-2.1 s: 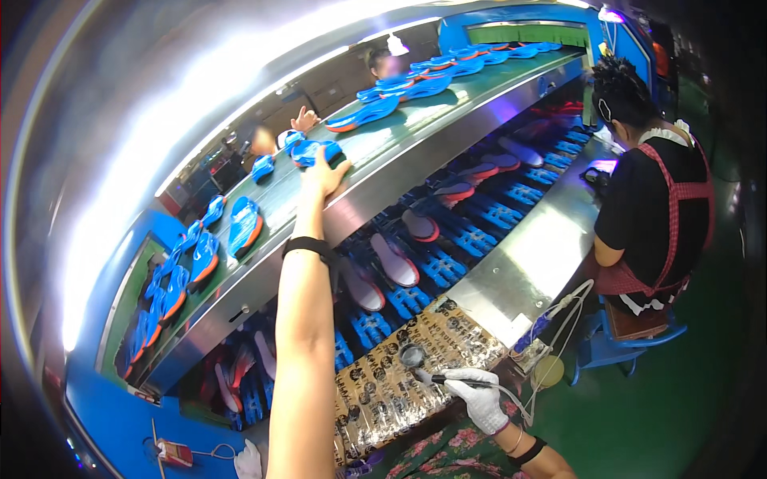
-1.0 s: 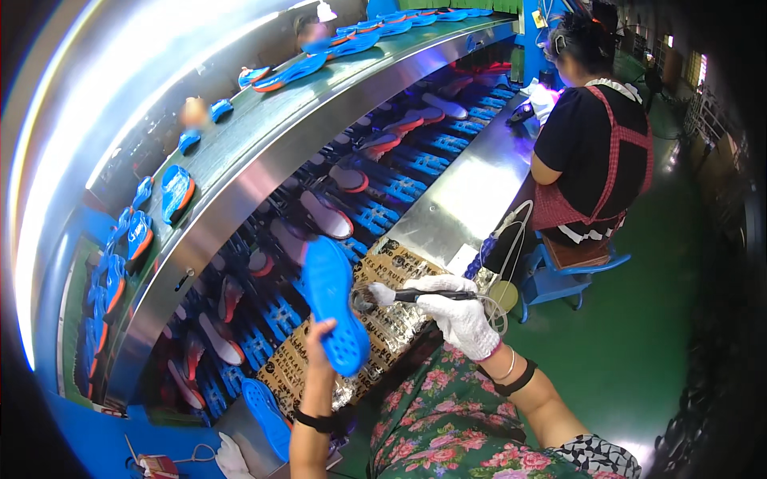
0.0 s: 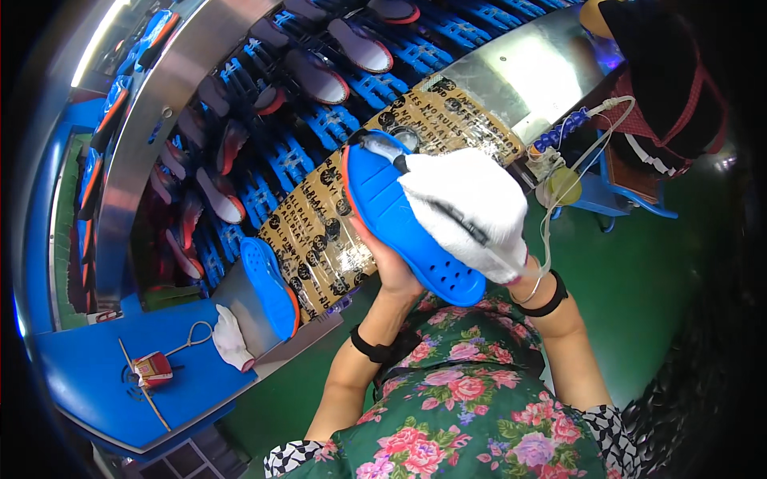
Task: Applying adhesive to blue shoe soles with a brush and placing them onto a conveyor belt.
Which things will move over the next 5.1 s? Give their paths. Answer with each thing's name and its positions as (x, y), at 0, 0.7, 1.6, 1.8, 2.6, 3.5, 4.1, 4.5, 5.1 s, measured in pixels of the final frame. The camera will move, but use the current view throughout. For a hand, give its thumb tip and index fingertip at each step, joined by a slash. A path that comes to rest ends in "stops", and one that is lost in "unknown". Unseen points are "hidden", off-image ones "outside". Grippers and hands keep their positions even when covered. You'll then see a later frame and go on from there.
glue brush with feed tube: (410, 171) (408, 181) (413, 237) (403, 247) (423, 244) (408, 284) (438, 212) (414, 220) (384, 195)
blue shoe sole with orange edge: (401, 222) (389, 220) (376, 212) (369, 202) (344, 199) (390, 195) (353, 180) (372, 249) (376, 229)
left hand: (345, 219)/(393, 179) (335, 218)/(377, 178) (324, 216)/(395, 192) (323, 211)/(405, 202) (290, 212)/(372, 189) (331, 164)/(415, 172) (330, 183)/(355, 163) (338, 259)/(381, 235) (334, 240)/(397, 203)
right hand: (428, 210)/(414, 190) (428, 224)/(419, 203) (431, 260)/(425, 242) (425, 265)/(420, 256) (436, 269)/(432, 255) (431, 305)/(416, 298) (449, 216)/(445, 205) (425, 217)/(418, 206) (410, 217)/(405, 198)

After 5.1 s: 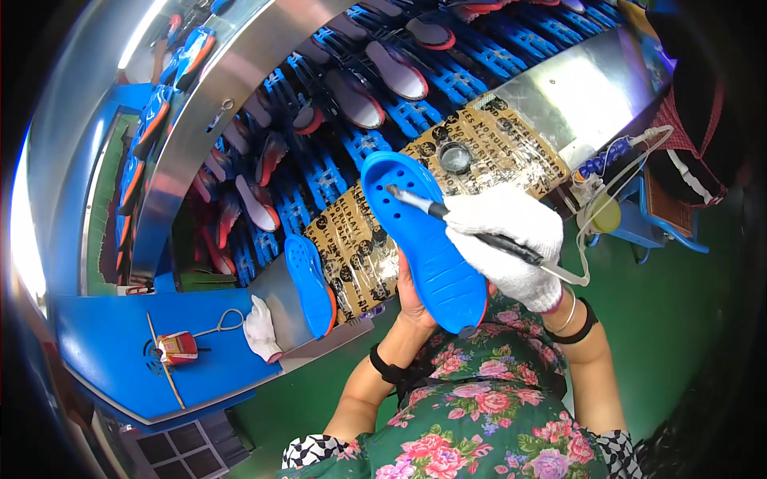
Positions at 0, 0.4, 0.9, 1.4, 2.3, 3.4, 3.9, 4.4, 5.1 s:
glue brush with feed tube: (441, 212) (436, 221) (447, 237) (445, 245) (450, 294) (451, 319) (444, 286) (491, 159) (514, 198)
blue shoe sole with orange edge: (423, 242) (432, 238) (420, 237) (406, 208) (407, 202) (474, 216) (464, 200) (448, 210) (191, 60)
left hand: (382, 248)/(446, 219) (410, 254)/(447, 232) (390, 246)/(438, 221) (383, 228)/(446, 199) (373, 209)/(442, 185) (420, 206)/(478, 217) (415, 195)/(470, 200) (413, 210)/(472, 210) (109, 138)/(235, 10)
right hand: (463, 235)/(461, 217) (454, 268)/(435, 247) (465, 254)/(464, 239) (462, 274)/(458, 261) (469, 314)/(465, 306) (473, 343)/(460, 336) (462, 306)/(460, 298) (505, 185)/(499, 171) (527, 204)/(524, 187)

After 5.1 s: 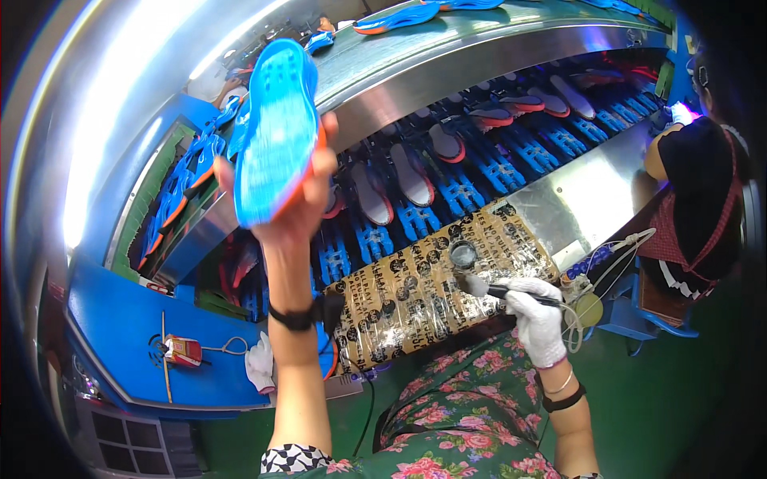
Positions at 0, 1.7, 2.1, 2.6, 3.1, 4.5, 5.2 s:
glue brush with feed tube: (501, 291) (503, 279) (498, 277) (486, 293) (472, 287) (429, 294) (412, 306)
blue shoe sole with orange edge: (278, 134) (275, 97) (275, 97) (275, 97) (275, 97) (275, 97) hidden
blue shoe sole with orange edge: (397, 18) (411, 15) (392, 12) (384, 43) (347, 41) (427, 314) (429, 309)
left hand: (200, 168)/(319, 107) (423, 32)/(424, 25) (404, 32)/(396, 30) (403, 34)/(381, 44) (345, 41)/(333, 38) (395, 330)/(437, 305) (378, 319)/(419, 297)
right hand: (512, 297)/(510, 283) (512, 282)/(510, 274) (507, 279)/(505, 270) (495, 294)/(494, 283) (484, 285)/(484, 274) (441, 306)/(440, 287) (422, 339)/(408, 326)

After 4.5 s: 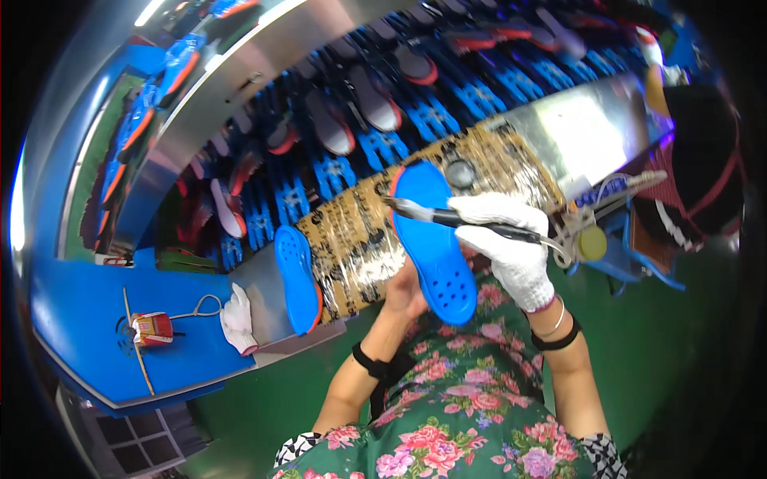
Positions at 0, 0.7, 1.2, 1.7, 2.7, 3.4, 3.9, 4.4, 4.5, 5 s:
glue brush with feed tube: (448, 217) (429, 232) (453, 231) (440, 261) (448, 294) (456, 308) (452, 309) (472, 280) (480, 259) (465, 252)
blue shoe sole with orange edge: (433, 242) (438, 236) (421, 245) (412, 233) (400, 221) (397, 218) (437, 233) (430, 218) (412, 207) (413, 269)
left hand: (398, 262)/(442, 231) (374, 250)/(427, 221) (371, 238)/(428, 212) (363, 243)/(435, 229) (350, 227)/(432, 224) (340, 207)/(423, 203) (385, 189)/(464, 216) (404, 188)/(455, 205) (394, 194)/(430, 193) (371, 270)/(424, 258)
right hand: (464, 232)/(463, 208) (441, 273)/(428, 258) (467, 256)/(468, 246) (451, 290)/(445, 275) (460, 315)/(463, 307) (465, 318)/(468, 314) (468, 325)/(466, 319) (484, 282)/(478, 272) (494, 259)/(484, 248) (479, 254)/(471, 241)

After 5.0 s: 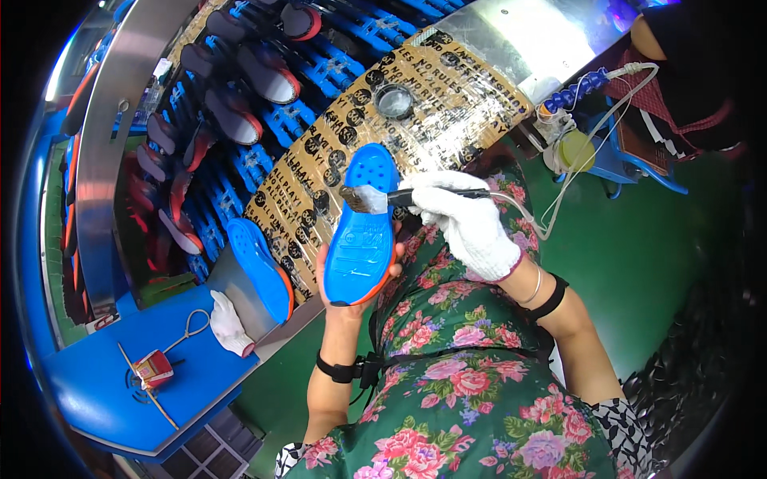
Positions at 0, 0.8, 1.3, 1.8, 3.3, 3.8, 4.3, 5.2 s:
glue brush with feed tube: (407, 196) (365, 206) (400, 184) (382, 222) (414, 241) (405, 278) (416, 155) (429, 148)
blue shoe sole with orange edge: (363, 228) (377, 199) (359, 191) (331, 161) (387, 157) (385, 153) (380, 167) (93, 45)
left hand: (316, 243)/(373, 210) (349, 226)/(398, 192) (340, 207)/(383, 168) (312, 195)/(371, 137) (326, 169)/(404, 147) (327, 176)/(401, 144) (338, 182)/(398, 160) (66, 86)/(98, 65)
right hand: (425, 195)/(413, 181) (400, 241)/(377, 222) (421, 210)/(419, 187) (408, 250)/(398, 237) (439, 260)/(430, 248) (427, 286)/(423, 275) (431, 180)/(420, 170) (442, 146)/(436, 133)

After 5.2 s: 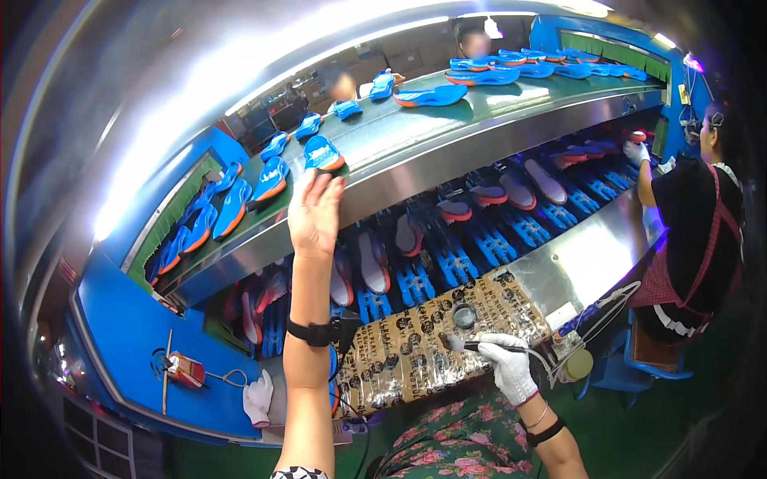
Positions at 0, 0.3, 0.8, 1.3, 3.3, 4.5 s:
glue brush with feed tube: (476, 346) (469, 346) (497, 328) (493, 336) (436, 348) (440, 375)
blue shoe sole with orange edge: (430, 95) (430, 95) (433, 94) (418, 92) (431, 357) (422, 344)
left hand: (301, 172)/(310, 170) (322, 163)/(264, 137) (471, 117)/(451, 90) (415, 105)/(399, 97) (395, 349)/(436, 338) (375, 340)/(435, 348)
right hand: (484, 347)/(483, 338) (476, 347)/(474, 339) (502, 329)/(502, 323) (500, 338)/(497, 331) (441, 372)/(436, 361) (447, 392)/(444, 386)

